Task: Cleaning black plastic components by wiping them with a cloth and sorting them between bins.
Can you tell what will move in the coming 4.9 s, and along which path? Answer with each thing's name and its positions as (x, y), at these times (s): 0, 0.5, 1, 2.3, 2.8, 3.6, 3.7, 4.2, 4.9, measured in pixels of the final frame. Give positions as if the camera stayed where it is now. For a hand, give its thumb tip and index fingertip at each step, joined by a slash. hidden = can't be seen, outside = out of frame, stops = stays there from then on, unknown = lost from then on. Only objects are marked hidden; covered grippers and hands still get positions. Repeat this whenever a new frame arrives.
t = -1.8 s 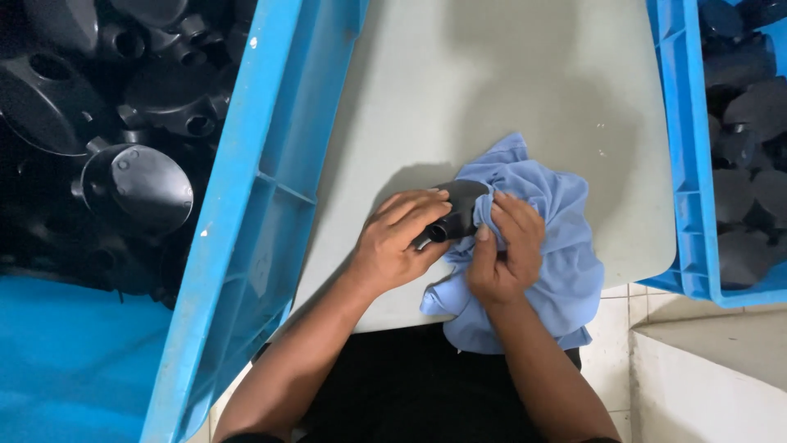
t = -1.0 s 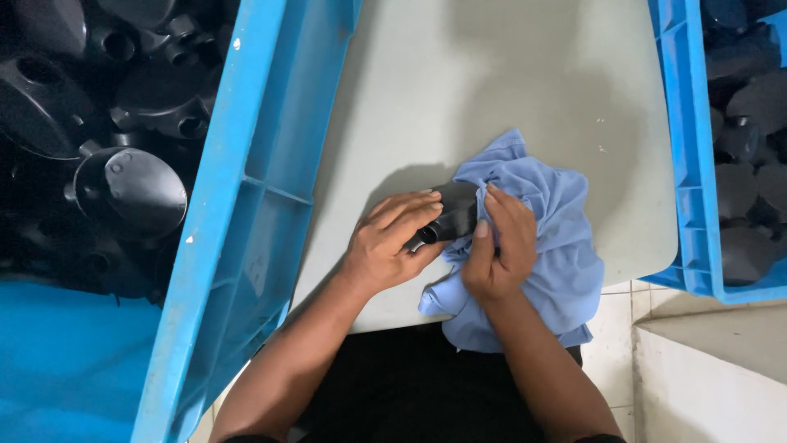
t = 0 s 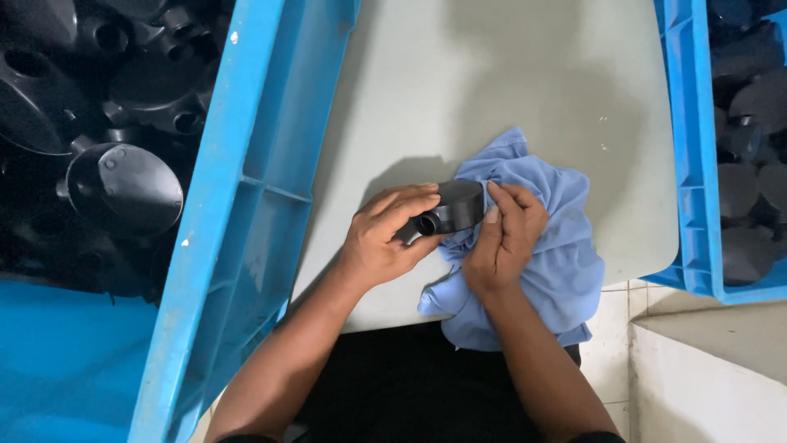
round black plastic component with side ports: (450, 207) (446, 211) (447, 210) (431, 196) (445, 206) (430, 214) (431, 214) (437, 225) (433, 226)
left hand: (444, 223)/(440, 198) (445, 223)/(440, 196) (448, 227)/(447, 201) (435, 220)/(448, 206) (450, 229)/(433, 181) (437, 244)/(439, 186) (434, 242)/(445, 205) (446, 264)/(435, 217) (437, 256)/(436, 230)
right hand: (500, 208)/(490, 184) (464, 231)/(468, 212) (457, 241)/(462, 245) (465, 237)/(467, 224) (457, 237)/(467, 216) (455, 220)/(457, 203) (452, 224)/(454, 199) (450, 258)/(440, 234) (456, 221)/(450, 200)

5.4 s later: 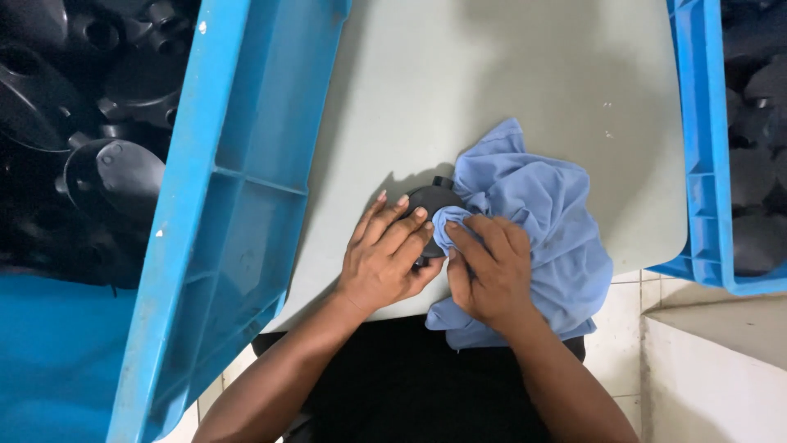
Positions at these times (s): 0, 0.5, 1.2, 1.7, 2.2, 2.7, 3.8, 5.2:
round black plastic component with side ports: (434, 219) (435, 225) (427, 221) (427, 223) (428, 228) (425, 229) (417, 226) (416, 209)
light blue cloth: (541, 235) (540, 249) (530, 239) (531, 235) (536, 243) (531, 238) (528, 241) (527, 255)
left hand: (440, 248)/(434, 226) (443, 265)/(435, 231) (432, 260)/(427, 235) (436, 263)/(433, 241) (440, 271)/(433, 251) (426, 264)/(423, 252) (426, 263)/(425, 254) (426, 255)/(424, 224)
right hand: (451, 247)/(447, 226) (453, 260)/(446, 239) (440, 249)/(434, 233) (441, 204)/(431, 188) (450, 248)/(437, 237) (446, 221)/(433, 214) (432, 209)/(430, 190) (435, 246)/(429, 228)

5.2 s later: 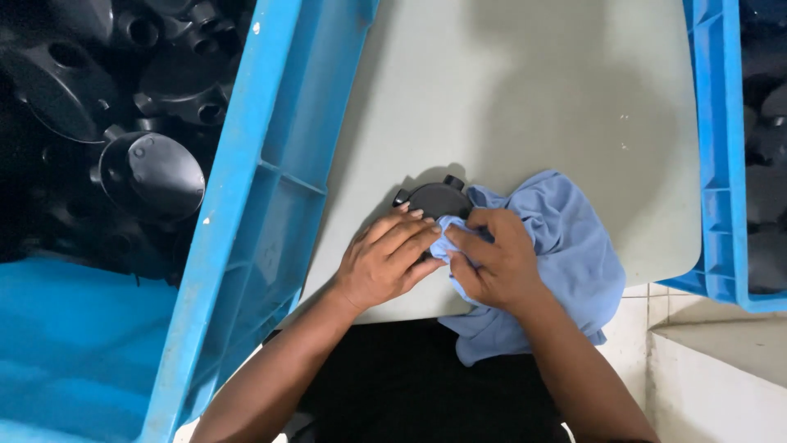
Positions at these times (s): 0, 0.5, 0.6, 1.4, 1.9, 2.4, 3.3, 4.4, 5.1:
round black plastic component with side ports: (437, 213) (436, 211) (434, 209) (434, 214) (443, 212) (448, 232) (448, 212) (452, 210) (444, 208)
left hand: (445, 259)/(444, 228) (432, 242)/(443, 218) (435, 247)/(441, 218) (436, 247)/(439, 213) (444, 255)/(443, 221) (442, 248)/(443, 221) (438, 208)/(422, 189) (446, 248)/(448, 189) (438, 244)/(444, 180)
right hand: (452, 250)/(447, 232) (446, 259)/(437, 242) (449, 249)/(442, 235) (464, 242)/(449, 234) (460, 252)/(474, 211) (435, 255)/(486, 201) (427, 250)/(466, 196) (470, 231)/(459, 209) (457, 238)/(448, 220)

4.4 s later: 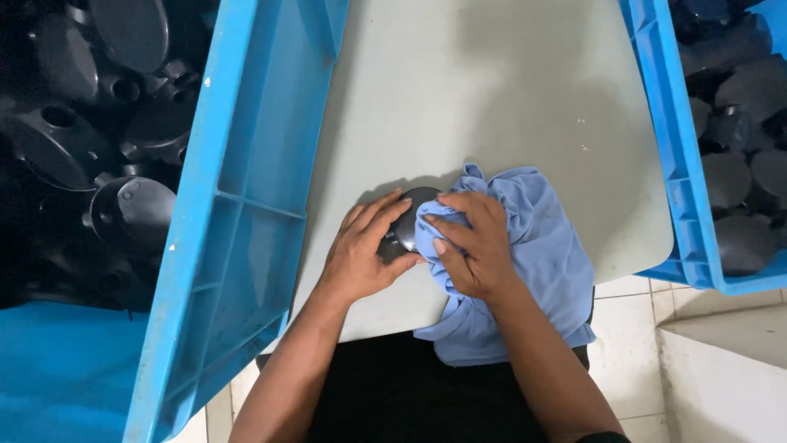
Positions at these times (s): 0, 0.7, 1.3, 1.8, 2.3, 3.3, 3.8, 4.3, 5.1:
round black plastic component with side ports: (419, 220) (413, 219) (411, 224) (415, 222) (408, 228) (483, 204) (691, 196) outside outside
left hand: (419, 256)/(413, 201) (412, 254)/(409, 193) (412, 258)/(405, 195) (407, 256)/(400, 209) (407, 269)/(378, 214) (477, 250)/(434, 176) (695, 239)/(719, 169) outside (777, 130)/outside
right hand: (436, 238)/(425, 218) (425, 245)/(416, 229) (428, 249)/(417, 237) (467, 211)/(453, 200) (456, 212)/(451, 198) (484, 266)/(542, 165) (670, 243)/outside outside (779, 161)/outside

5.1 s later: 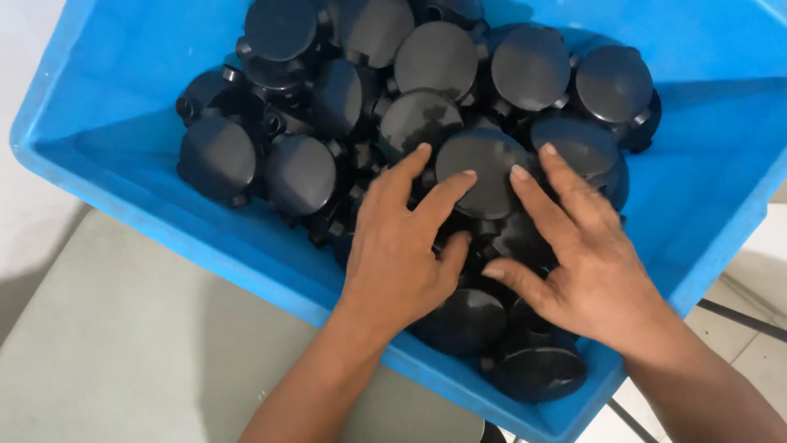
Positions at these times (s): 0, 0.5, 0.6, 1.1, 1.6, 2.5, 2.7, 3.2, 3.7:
round black plastic component with side ports: (482, 174) (492, 146) (483, 135) (483, 135) (483, 135) (483, 135) (483, 135) hidden hidden
left hand: (457, 232)/(468, 174) (470, 228)/(475, 178) (472, 220)/(468, 172) (486, 242)/(500, 196) (488, 257)/(484, 207) outside unknown
right hand: (492, 271)/(518, 175) (500, 261)/(525, 177) (496, 270)/(510, 199) (509, 248)/(519, 195) (551, 229)/(559, 214) outside unknown

